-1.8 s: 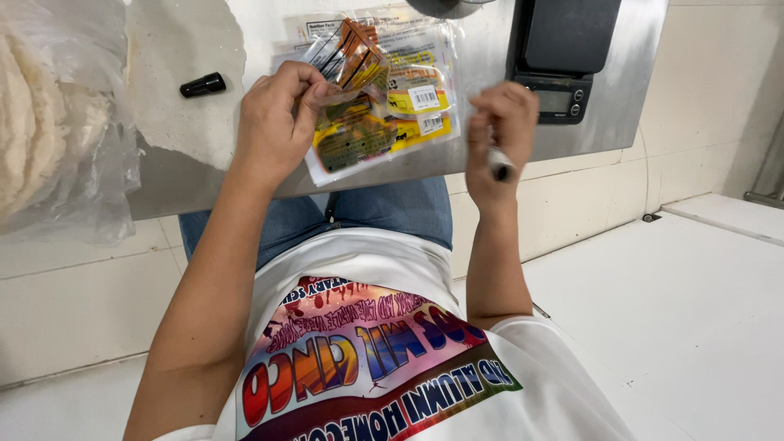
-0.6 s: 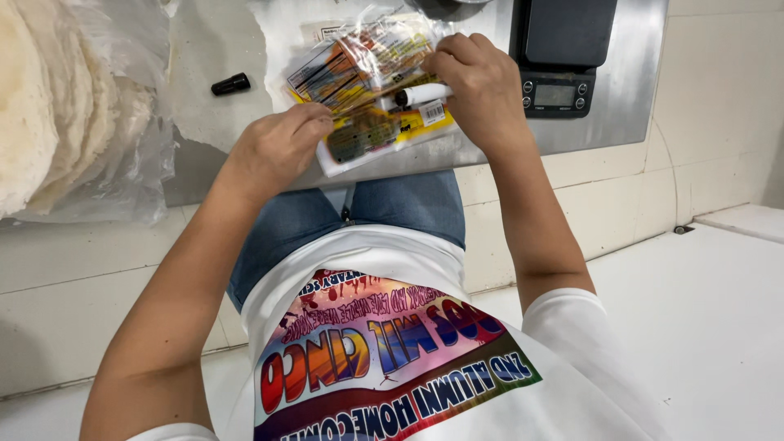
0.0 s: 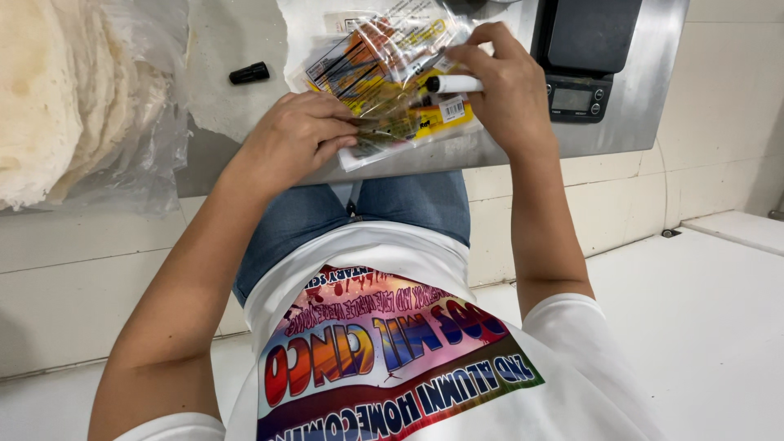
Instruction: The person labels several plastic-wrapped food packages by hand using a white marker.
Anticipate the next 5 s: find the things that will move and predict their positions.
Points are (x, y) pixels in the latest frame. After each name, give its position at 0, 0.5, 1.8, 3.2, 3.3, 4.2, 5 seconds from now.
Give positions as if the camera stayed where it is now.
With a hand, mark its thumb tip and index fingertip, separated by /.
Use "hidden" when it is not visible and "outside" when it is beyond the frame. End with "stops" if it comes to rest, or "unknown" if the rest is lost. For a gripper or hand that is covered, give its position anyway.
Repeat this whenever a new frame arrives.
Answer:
white marker: (456, 83) (446, 154) (435, 155) (475, 157) (479, 153) (479, 146) (484, 144)
left hand: (355, 140)/(355, 133) (343, 92)/(345, 98) (341, 89)/(341, 93) (336, 88)/(335, 92) (338, 87)/(338, 90) stops
right hand: (468, 72)/(460, 51) (428, 122)/(431, 143) (407, 127)/(421, 147) (456, 128)/(444, 133) (472, 124)/(451, 131) (462, 110)/(466, 136) (465, 108)/(470, 136)

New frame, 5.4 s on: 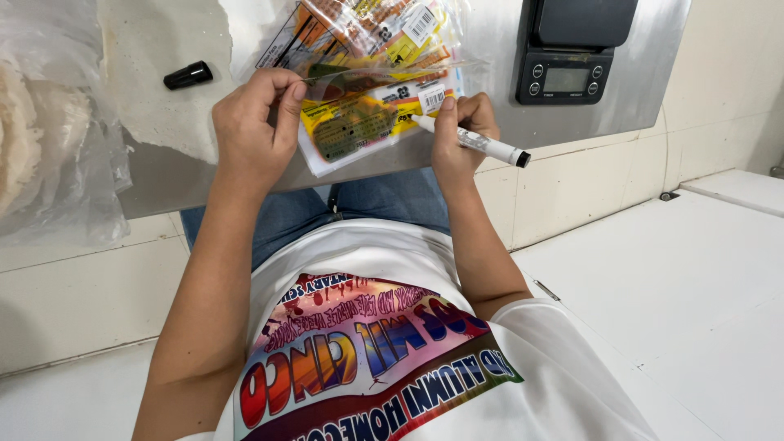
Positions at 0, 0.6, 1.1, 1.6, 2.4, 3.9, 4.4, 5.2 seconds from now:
white marker: (470, 138) (480, 137) (484, 135) (422, 152) (419, 151) (457, 141) (462, 141) (468, 140)
left hand: (296, 85)/(298, 91) (287, 93)/(302, 90) (317, 148)/(319, 127) (297, 95)/(302, 98) stops
right hand: (449, 98)/(456, 127) (461, 100)/(466, 127) (469, 98)/(477, 124) (393, 117)/(407, 144) (388, 115)/(402, 141) (436, 104)/(449, 131) (441, 101)/(453, 131) (449, 102)/(456, 130)

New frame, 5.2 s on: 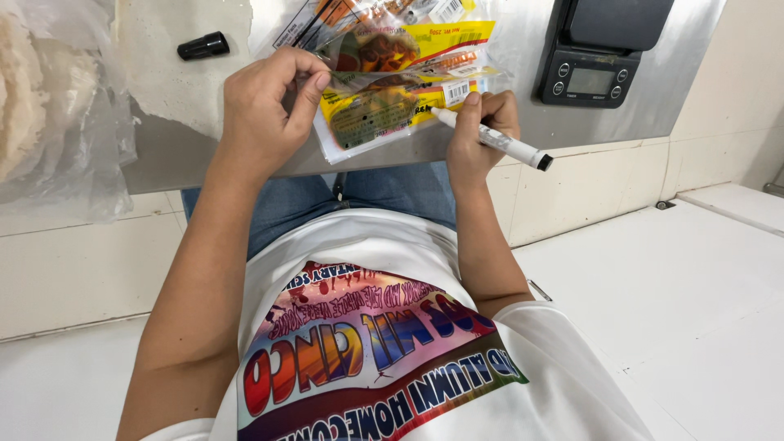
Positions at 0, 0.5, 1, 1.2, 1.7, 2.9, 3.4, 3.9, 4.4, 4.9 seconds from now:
white marker: (490, 136) (499, 138) (526, 162) (461, 173) (424, 142) (443, 141) (404, 166) (486, 133) (480, 134) (486, 134)
stack of yellow printed plastic bags: (398, 81) (395, 89) (398, 99) (397, 86) (394, 86) (395, 86) stops
left hand: (321, 74)/(322, 80) (294, 105)/(325, 113) (327, 106)/(331, 102) (316, 79)/(321, 82) stops
right hand: (473, 95)/(477, 125) (486, 95)/(489, 125) (515, 117)/(519, 147) (439, 130)/(451, 156) (400, 101)/(411, 129) (418, 100)/(429, 131) (365, 132)/(385, 153) (467, 91)/(476, 121) (462, 92)/(470, 123) (468, 91)/(475, 124)

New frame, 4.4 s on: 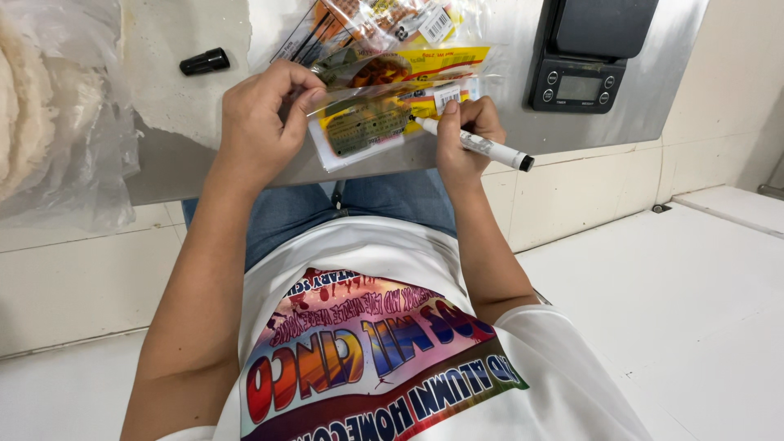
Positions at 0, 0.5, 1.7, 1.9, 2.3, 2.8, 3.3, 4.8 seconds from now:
white marker: (473, 141) (479, 141) (480, 141) (489, 141) (495, 141) (497, 139) (438, 168) (447, 149)
stack of yellow printed plastic bags: (394, 96) (395, 94) (396, 96) (396, 98) (391, 104) (394, 108) (391, 89) (390, 81)
left hand: (316, 88)/(319, 94) (317, 89)/(318, 96) (317, 91)/(320, 95) (311, 93)/(316, 90) (298, 117)/(321, 137) (330, 137)/(329, 119) (320, 93)/(319, 101) (320, 93)/(319, 102)
right hand: (454, 101)/(463, 131) (460, 100)/(468, 131) (464, 101)/(469, 131) (474, 103)/(478, 131) (480, 101)/(484, 130) (485, 102)/(489, 130) (413, 129)/(424, 157) (420, 111)/(432, 137)

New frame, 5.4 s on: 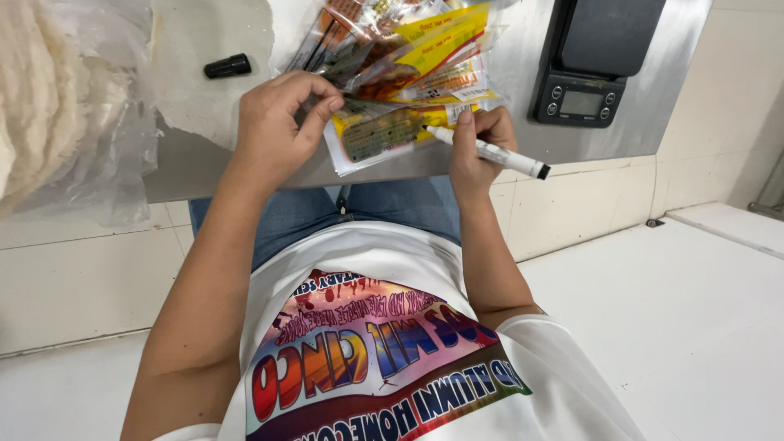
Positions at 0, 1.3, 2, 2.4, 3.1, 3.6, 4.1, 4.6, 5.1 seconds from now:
white marker: (486, 151) (483, 153) (489, 152) (501, 152) (444, 158) (426, 158) (423, 167) (445, 155) (450, 156)
stack of yellow printed plastic bags: (409, 88) (405, 88) (403, 90) (403, 107) (402, 92) stops
left hand: (336, 97)/(336, 107) (333, 93)/(332, 102) (331, 94)/(332, 99) (325, 128)/(343, 125) (329, 99)/(331, 106) stops
right hand: (466, 114)/(474, 140) (469, 113)/(474, 142) (474, 112)/(478, 140) (491, 114)/(494, 141) (417, 121)/(430, 150) (397, 125)/(411, 149) (394, 137)/(409, 157) (419, 118)/(431, 145) (431, 118)/(438, 144)

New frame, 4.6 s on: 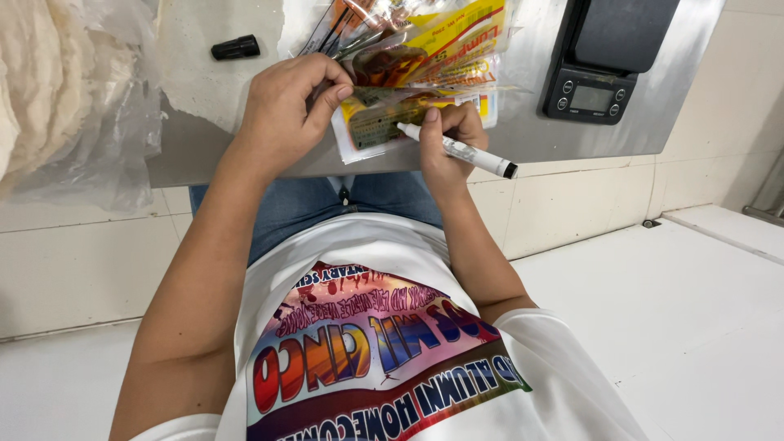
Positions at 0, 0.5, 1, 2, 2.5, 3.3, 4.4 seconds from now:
white marker: (457, 148) (462, 149) (457, 149) (498, 143) (498, 145) (512, 145) (445, 149)
right hand: (433, 110)/(443, 138) (445, 110)/(450, 137) (437, 110)/(444, 138) (484, 102)/(489, 133) (486, 104)/(490, 134) (500, 107)/(501, 135) (425, 110)/(433, 138)

